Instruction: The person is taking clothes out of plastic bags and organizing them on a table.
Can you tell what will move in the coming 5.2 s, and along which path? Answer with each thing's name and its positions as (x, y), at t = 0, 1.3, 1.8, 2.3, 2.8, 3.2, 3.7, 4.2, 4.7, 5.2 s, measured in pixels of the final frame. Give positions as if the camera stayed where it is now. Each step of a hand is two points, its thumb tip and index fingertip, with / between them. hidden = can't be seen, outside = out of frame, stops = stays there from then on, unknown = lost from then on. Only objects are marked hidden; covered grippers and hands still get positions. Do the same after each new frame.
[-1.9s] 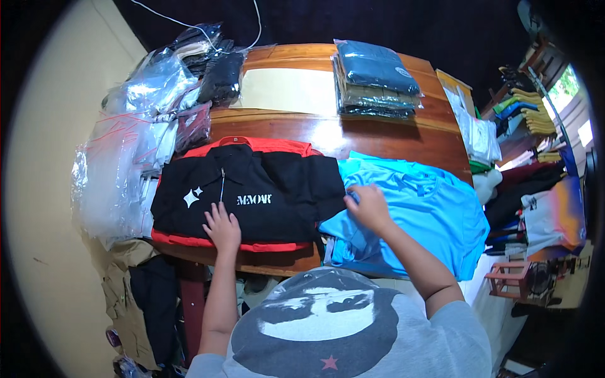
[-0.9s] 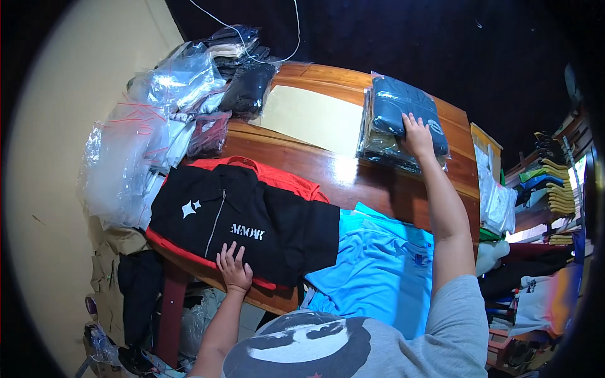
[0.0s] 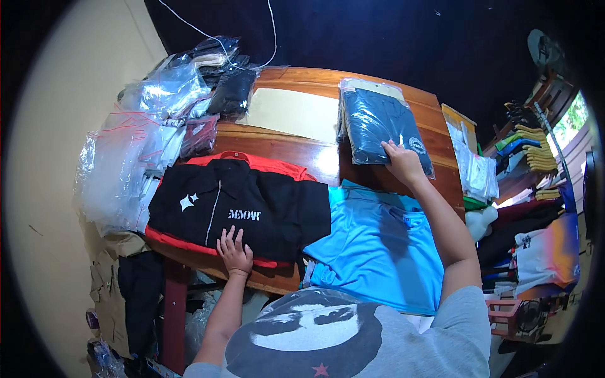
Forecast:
folded dark zip jacket with round white logo: (384, 128) (338, 231) (275, 224) (278, 228) (273, 220) stops
clear plastic bag with red zip seal: (384, 128) (338, 229) (277, 224) (280, 228) (276, 220) stops
left hand: (247, 247)/(241, 230) (298, 254)/(300, 250) (228, 195)/(218, 189) (317, 273)/(316, 271) (321, 256)/(317, 254) (323, 248)/(316, 249) (322, 247)/(316, 248) (320, 248)/(315, 247) (319, 254)/(314, 254) (319, 255)/(315, 255)
right hand: (389, 162)/(384, 143) (307, 277)/(311, 267) (363, 249)/(365, 247) (330, 270)/(328, 273) (322, 253)/(321, 256) (322, 252)/(321, 253) (322, 252)/(322, 255) (324, 252)/(325, 254) (321, 258)/(323, 261) (321, 258)/(325, 260)

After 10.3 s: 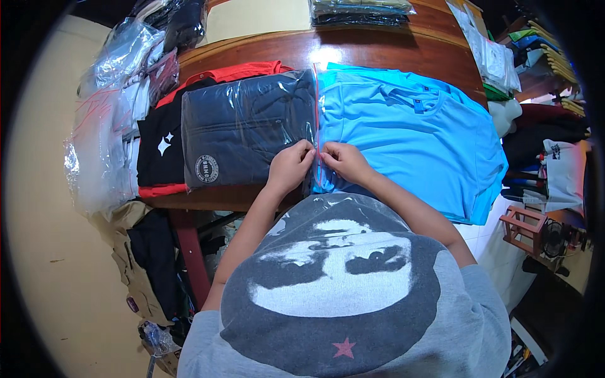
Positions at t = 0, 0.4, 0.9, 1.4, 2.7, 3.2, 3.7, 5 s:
left hand: (314, 152)/(310, 153) (320, 146)/(310, 151) (312, 146)/(307, 155) (316, 153)/(312, 161) (314, 142)/(311, 145) (314, 141)/(309, 145) (312, 134)/(308, 141) (314, 132)/(309, 133)
right hand: (321, 156)/(328, 160) (319, 149)/(324, 157) (321, 150)/(324, 157) (320, 146)/(323, 154) (321, 148)/(326, 156) (317, 141)/(319, 147) (318, 138)/(321, 146) (320, 137)/(323, 146)

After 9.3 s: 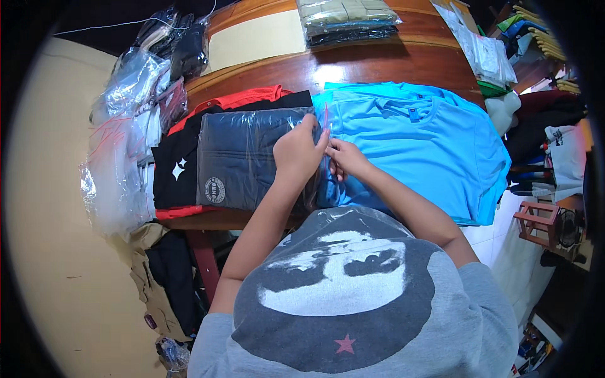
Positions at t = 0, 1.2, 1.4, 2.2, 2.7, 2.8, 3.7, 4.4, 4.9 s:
folded dark zip jacket with round white logo: (258, 159) (258, 158) (259, 157) (264, 158) (269, 157) (272, 159) (266, 161) (266, 163) (262, 159)
left hand: (327, 132)/(313, 129) (326, 119)/(317, 120) (325, 118)/(318, 117) (203, 152)/(201, 150) (215, 160)/(223, 158) (215, 160)/(225, 159) (216, 161)/(225, 162) (210, 162)/(220, 162) (206, 158)/(225, 159)
right hand: (324, 148)/(326, 154) (328, 126)/(331, 138) (329, 124)/(333, 136) (336, 149)/(344, 149) (326, 141)/(346, 139) (325, 140)/(344, 140) (311, 142)/(337, 123) (326, 153)/(322, 158) (314, 143)/(310, 149)

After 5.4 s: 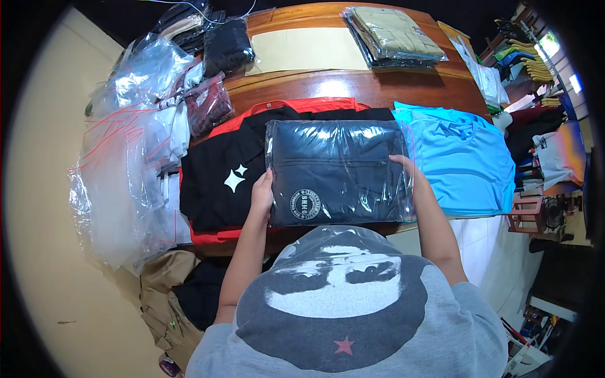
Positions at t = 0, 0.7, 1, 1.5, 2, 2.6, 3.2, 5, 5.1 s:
clear plastic bag with red zip seal: (340, 171) (342, 172) (340, 172) (338, 172) (328, 172) (317, 172) (309, 173) (288, 174) (288, 174)
left hand: (267, 169)/(281, 171) (265, 171)/(275, 172) (264, 170)/(276, 172) (262, 169)/(276, 171) (247, 168)/(262, 171) (236, 170)/(248, 173) (228, 171)/(241, 173) (205, 175)/(218, 178) (205, 175)/(217, 178)
right hand: (389, 157)/(379, 162) (396, 158)/(390, 154) (394, 159)/(388, 157) (395, 159)/(389, 161) (394, 159)/(388, 159) (394, 159)/(387, 160) (394, 158)/(385, 158) stops

